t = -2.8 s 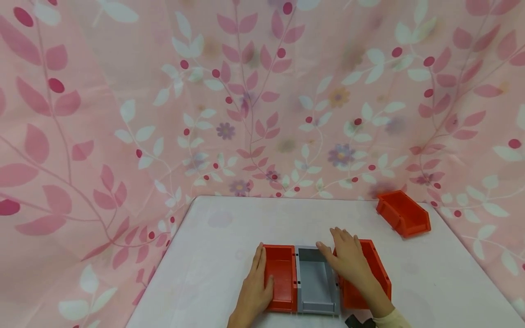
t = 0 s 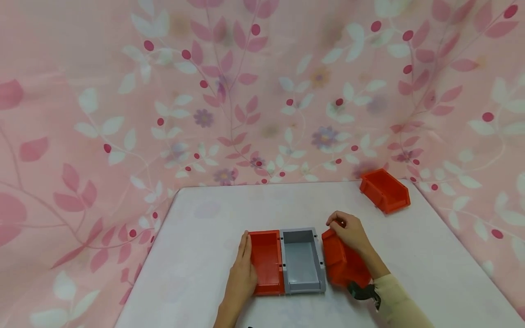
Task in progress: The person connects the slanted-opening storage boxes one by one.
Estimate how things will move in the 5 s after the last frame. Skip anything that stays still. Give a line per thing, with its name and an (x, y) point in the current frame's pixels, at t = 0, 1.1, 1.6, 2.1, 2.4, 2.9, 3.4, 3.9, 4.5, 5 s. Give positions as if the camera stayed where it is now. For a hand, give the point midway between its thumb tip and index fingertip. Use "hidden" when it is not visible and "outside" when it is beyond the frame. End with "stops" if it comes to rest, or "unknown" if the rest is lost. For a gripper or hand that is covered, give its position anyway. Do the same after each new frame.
right hand: (331, 224) (334, 221) (323, 221) (320, 222) (318, 223) (302, 226) stops

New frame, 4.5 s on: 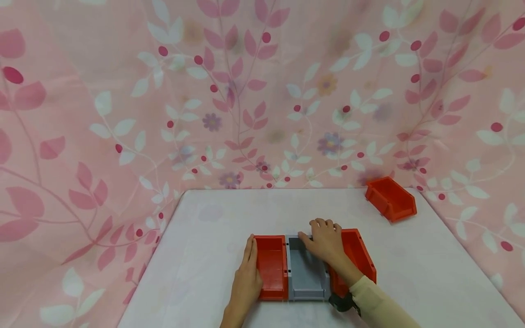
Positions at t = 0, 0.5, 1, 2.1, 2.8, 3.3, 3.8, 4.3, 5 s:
red storage bin: (391, 199) (391, 199) (391, 199) (391, 199) (391, 199) (391, 199) (391, 198) (387, 203) (383, 210)
right hand: (304, 231) (304, 231) (304, 231) (301, 235) (324, 218) (367, 199) (385, 208) (394, 200) (403, 209)

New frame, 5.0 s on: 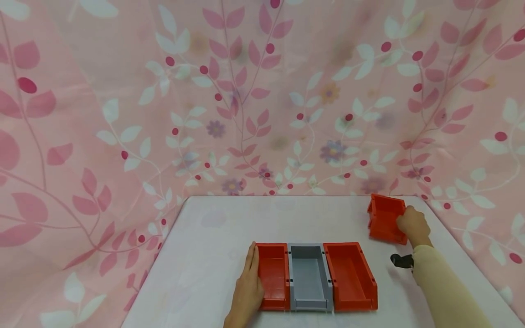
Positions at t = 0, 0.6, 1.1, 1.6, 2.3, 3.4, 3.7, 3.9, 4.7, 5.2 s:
red storage bin: (350, 276) (343, 274) (337, 272) stops
red storage bin: (387, 219) (388, 209) (381, 214) (376, 226) (375, 238) (378, 258) stops
gray storage bin: (310, 277) (304, 275) (297, 274) stops
red storage bin: (272, 277) (266, 275) (260, 275) stops
left hand: (257, 261) (250, 261) (244, 261) stops
right hand: (407, 219) (406, 202) (397, 204) (389, 212) (389, 223) (391, 240) (389, 242) (389, 242) (369, 232) (339, 232)

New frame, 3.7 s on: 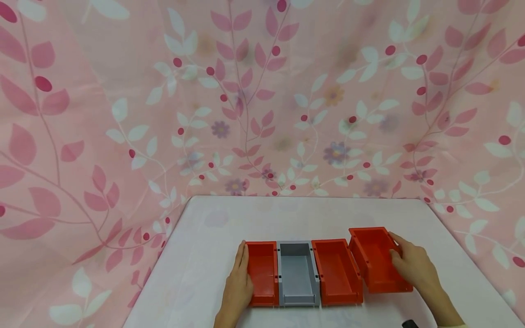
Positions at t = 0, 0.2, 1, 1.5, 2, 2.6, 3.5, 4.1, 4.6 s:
red storage bin: (380, 260) (379, 261) (379, 262) (381, 262) (380, 263) (379, 265) (377, 269) stops
right hand: (392, 243) (392, 244) (372, 233) (341, 233) (343, 236) (341, 240) (338, 244) stops

